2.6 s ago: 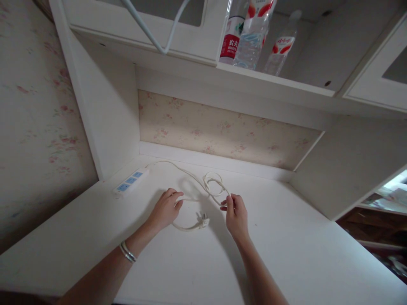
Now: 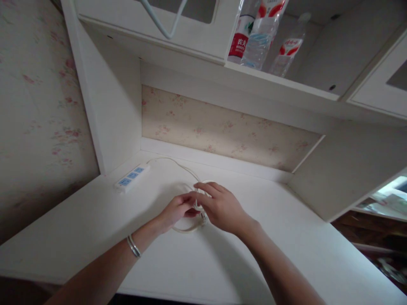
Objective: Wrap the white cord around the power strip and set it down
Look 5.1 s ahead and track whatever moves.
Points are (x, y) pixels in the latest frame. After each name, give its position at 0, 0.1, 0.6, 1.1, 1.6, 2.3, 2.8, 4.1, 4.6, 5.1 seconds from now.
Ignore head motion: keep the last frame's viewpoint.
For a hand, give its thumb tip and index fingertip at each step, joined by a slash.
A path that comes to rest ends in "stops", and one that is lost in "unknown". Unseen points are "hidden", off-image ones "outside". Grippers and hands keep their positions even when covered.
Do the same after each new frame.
white power cord with plug: (194, 202) (192, 202) (196, 196) (201, 205) (200, 210) (202, 216) (194, 214) (201, 209) stops
left hand: (198, 200)/(200, 202) (197, 200)/(198, 203) (188, 189)/(188, 196) (184, 188)/(186, 192) (183, 188)/(185, 192) (186, 189)/(189, 191) (182, 186)/(185, 186) (182, 187)/(185, 191) (182, 192)/(183, 196) (186, 193)/(186, 198)
right hand: (204, 203)/(193, 197) (196, 203)/(186, 200) (218, 190)/(214, 189) (234, 204)/(241, 218) (254, 208)/(246, 224) (221, 234)/(211, 224) (198, 224)/(202, 204) (240, 194)/(233, 194) unknown

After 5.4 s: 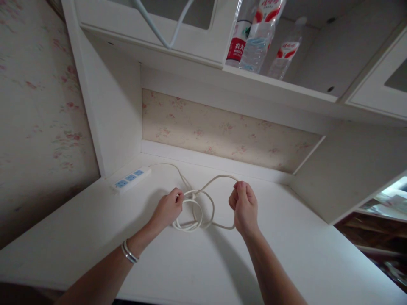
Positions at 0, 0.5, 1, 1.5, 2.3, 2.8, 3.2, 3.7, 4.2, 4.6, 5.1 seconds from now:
white power cord with plug: (202, 207) (205, 214) (208, 206) (204, 192) (208, 208) (211, 211) (215, 209) (209, 208) (208, 201) (210, 200) (206, 194)
left hand: (182, 196)/(183, 199) (180, 192)/(181, 195) (186, 194)/(187, 202) (173, 189)/(183, 183) (194, 210)/(199, 208) (199, 209)/(200, 212) (204, 208)/(206, 211) (201, 207)/(204, 211) (191, 191)/(192, 194) (196, 194)/(191, 200) (171, 177)/(165, 179)
right hand: (243, 181)/(237, 189) (278, 177)/(268, 183) (291, 171)/(287, 177) (305, 173)/(297, 177) (273, 182)/(267, 184) (275, 202)/(279, 198) (224, 205)/(222, 202) (215, 210)/(209, 213) (230, 204)/(228, 201) (242, 199)/(242, 198) (250, 199)/(247, 200)

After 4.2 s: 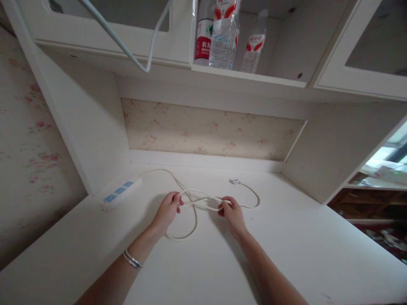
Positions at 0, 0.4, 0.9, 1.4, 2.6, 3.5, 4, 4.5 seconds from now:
white power cord with plug: (200, 202) (201, 201) (197, 195) (199, 196) (190, 203) (204, 198) (213, 199) (218, 192)
left hand: (181, 195)/(182, 198) (184, 197)/(180, 204) (157, 185)/(152, 188) (140, 178)/(147, 179) (154, 197)/(146, 213) (193, 224)/(192, 201) (199, 213)/(197, 208) (213, 183)/(211, 188)
right hand: (222, 201)/(221, 199) (234, 195)/(234, 194) (241, 193)/(240, 194) (247, 194)/(247, 195) (205, 207)/(203, 204) (281, 177)/(282, 181) (277, 184)/(276, 185) (264, 188)/(262, 183)

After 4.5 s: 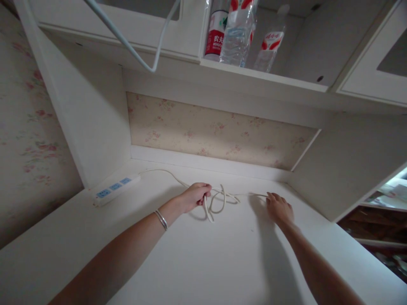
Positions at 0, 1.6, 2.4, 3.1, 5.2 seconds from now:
white power strip with blue sockets: (116, 187) (116, 187) (111, 190) (164, 192) (181, 215)
white power cord with plug: (218, 198) (250, 213) (252, 218) (251, 215) (257, 219)
left hand: (214, 189)/(211, 193) (230, 227)/(236, 230) (150, 183)/(144, 174) (167, 203)/(163, 191) (181, 223)/(184, 195)
right hand: (269, 199)/(266, 193) (295, 217)/(292, 213) (194, 205)/(189, 206) (203, 200)/(211, 184) (197, 207)/(197, 213)

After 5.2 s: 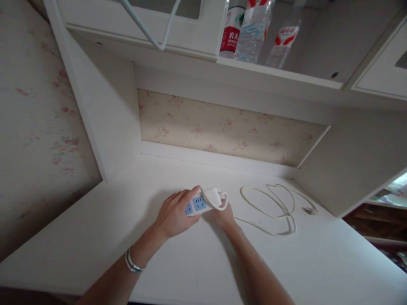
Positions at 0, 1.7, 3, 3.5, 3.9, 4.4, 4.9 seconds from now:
white power strip with blue sockets: (200, 203) (196, 200) (201, 205) (189, 194) (203, 228) (214, 233) (196, 197)
white power cord with plug: (267, 210) (259, 200) hidden (231, 194) (232, 203) (229, 223) (225, 217)
left hand: (197, 212)/(200, 187) (195, 209)/(196, 193) (201, 217)/(201, 195) (188, 203)/(189, 185) (201, 236)/(205, 224) (206, 245)/(211, 227) (197, 209)/(196, 195)

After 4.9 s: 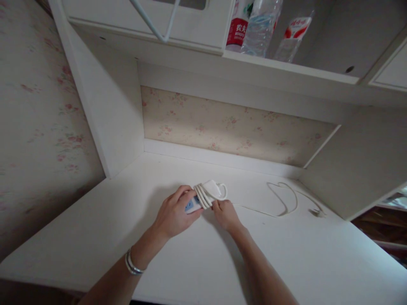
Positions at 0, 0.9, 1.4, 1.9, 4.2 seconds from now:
white power strip with blue sockets: (200, 197) (202, 207) (215, 244) (210, 214) (201, 202)
white power cord with plug: (228, 217) (220, 204) (228, 240) (222, 212) (214, 201)
left hand: (200, 208)/(199, 195) (201, 216)/(201, 208) (212, 260)/(210, 246) (210, 229)/(209, 211) (198, 213)/(199, 196)

